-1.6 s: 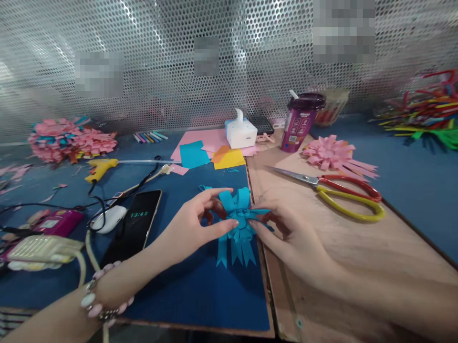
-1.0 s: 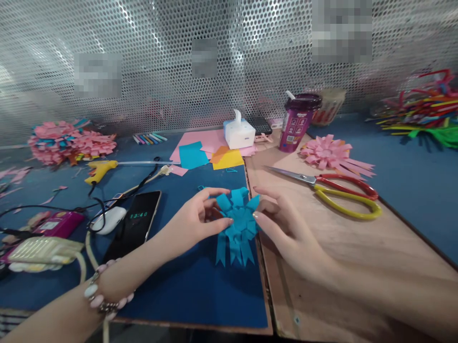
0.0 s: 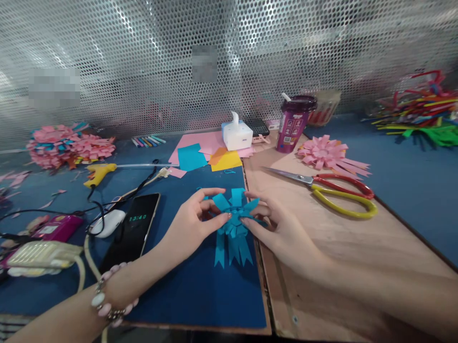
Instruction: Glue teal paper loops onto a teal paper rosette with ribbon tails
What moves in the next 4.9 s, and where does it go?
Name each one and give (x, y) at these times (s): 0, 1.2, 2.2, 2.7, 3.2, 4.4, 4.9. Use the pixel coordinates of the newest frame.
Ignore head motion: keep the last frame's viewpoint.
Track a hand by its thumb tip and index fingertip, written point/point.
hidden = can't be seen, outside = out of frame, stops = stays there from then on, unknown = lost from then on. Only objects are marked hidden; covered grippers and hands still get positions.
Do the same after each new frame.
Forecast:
teal paper rosette with ribbon tails: (234, 222) (236, 221) (223, 202) (221, 203) (220, 206) (219, 205) (223, 205)
left hand: (231, 214)/(225, 193) (233, 214)/(230, 193) (207, 197)/(207, 185) (199, 193)/(202, 189) (200, 194)/(206, 186) (199, 195)/(210, 192) (198, 193)/(210, 189)
right hand: (246, 218)/(243, 194) (247, 215)/(244, 193) (230, 184)/(237, 179) (228, 184)/(240, 184) (230, 191)/(233, 192) (232, 189)/(234, 193) (246, 193)/(237, 184)

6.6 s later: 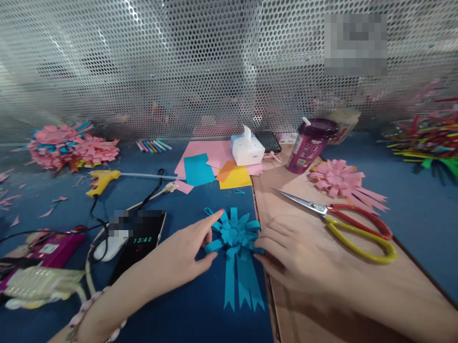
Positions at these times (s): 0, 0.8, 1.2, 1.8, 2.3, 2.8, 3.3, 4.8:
left hand: (213, 252)/(222, 212) (214, 252)/(223, 213) (219, 251)/(223, 213) (211, 227)/(216, 222) (212, 227)/(215, 220) (220, 255)/(213, 243) (218, 249)/(213, 241) (209, 229)/(215, 225)
right hand: (260, 253)/(255, 252) (257, 252)/(251, 251) (256, 254)/(250, 241) (262, 228)/(251, 221) (261, 230)/(251, 223) (258, 249)/(240, 237) (258, 251)/(240, 237) (262, 227)/(252, 221)

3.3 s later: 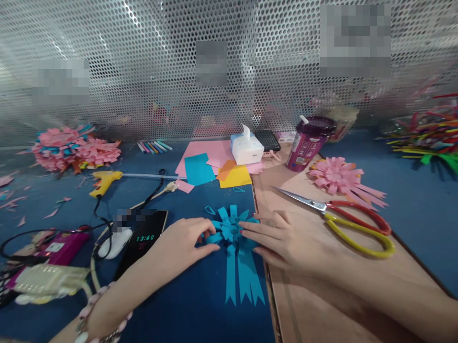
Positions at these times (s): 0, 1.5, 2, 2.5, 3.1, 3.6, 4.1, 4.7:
left hand: (219, 245)/(214, 238) (210, 227)/(215, 223) (210, 227)/(216, 219) (211, 231)/(219, 223) (212, 227)/(215, 223) (211, 229)/(216, 224) stops
right hand: (257, 247)/(240, 234) (261, 224)/(252, 218) (263, 239)/(253, 229) (261, 255)/(249, 243) (262, 239)/(256, 236) (261, 237)/(253, 235) (261, 235)/(254, 233) (263, 221)/(252, 213)

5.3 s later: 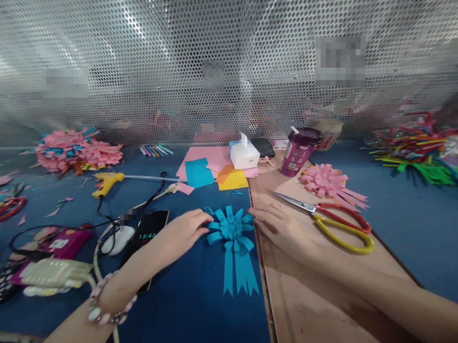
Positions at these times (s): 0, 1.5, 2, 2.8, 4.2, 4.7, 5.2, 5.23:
left hand: (210, 227)/(216, 224) (214, 248)/(221, 216) (224, 247)/(228, 245) (226, 246)/(227, 247) stops
right hand: (258, 221)/(248, 215) (256, 246)/(257, 240) (241, 252)/(238, 244) (242, 247)/(237, 244) (242, 249)/(236, 243) (243, 247)/(238, 243) stops

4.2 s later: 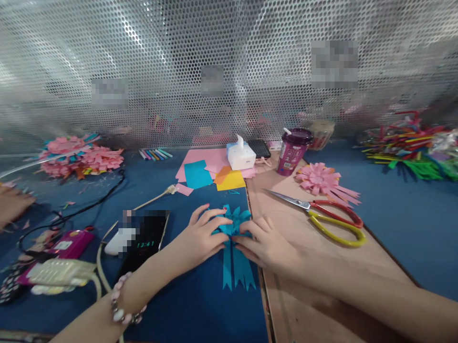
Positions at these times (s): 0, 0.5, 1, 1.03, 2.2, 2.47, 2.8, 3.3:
left hand: (225, 242)/(227, 241) (225, 242)/(225, 243) (224, 240)/(224, 242) (224, 240)/(224, 242) (221, 245)/(222, 224) (221, 246)/(220, 221) (208, 223)/(213, 216) (208, 232)/(214, 220)
right hand: (239, 245)/(234, 240) (240, 244)/(236, 240) (241, 244)/(237, 242) (240, 244)/(237, 242) (250, 238)/(246, 234) (250, 239)/(246, 230) (263, 217)/(256, 214) (268, 216)/(261, 212)

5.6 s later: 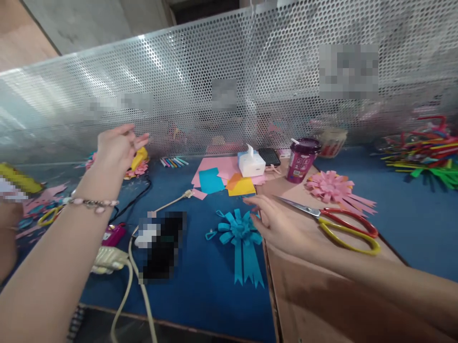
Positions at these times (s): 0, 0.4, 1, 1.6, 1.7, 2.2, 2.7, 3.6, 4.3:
yellow hot glue gun: (140, 157) (223, 165) (248, 173) (321, 194) (319, 193) (271, 208) (258, 211) stops
teal paper loop: hidden hidden hidden hidden (251, 207) (219, 182) (223, 186) (227, 185) (223, 186)
left hand: (141, 133)/(138, 127) (218, 124)/(221, 109) (270, 177)/(259, 202) (261, 224)/(257, 218) (260, 221)/(256, 215) (225, 175)/(224, 177) (232, 182)/(231, 185) stops

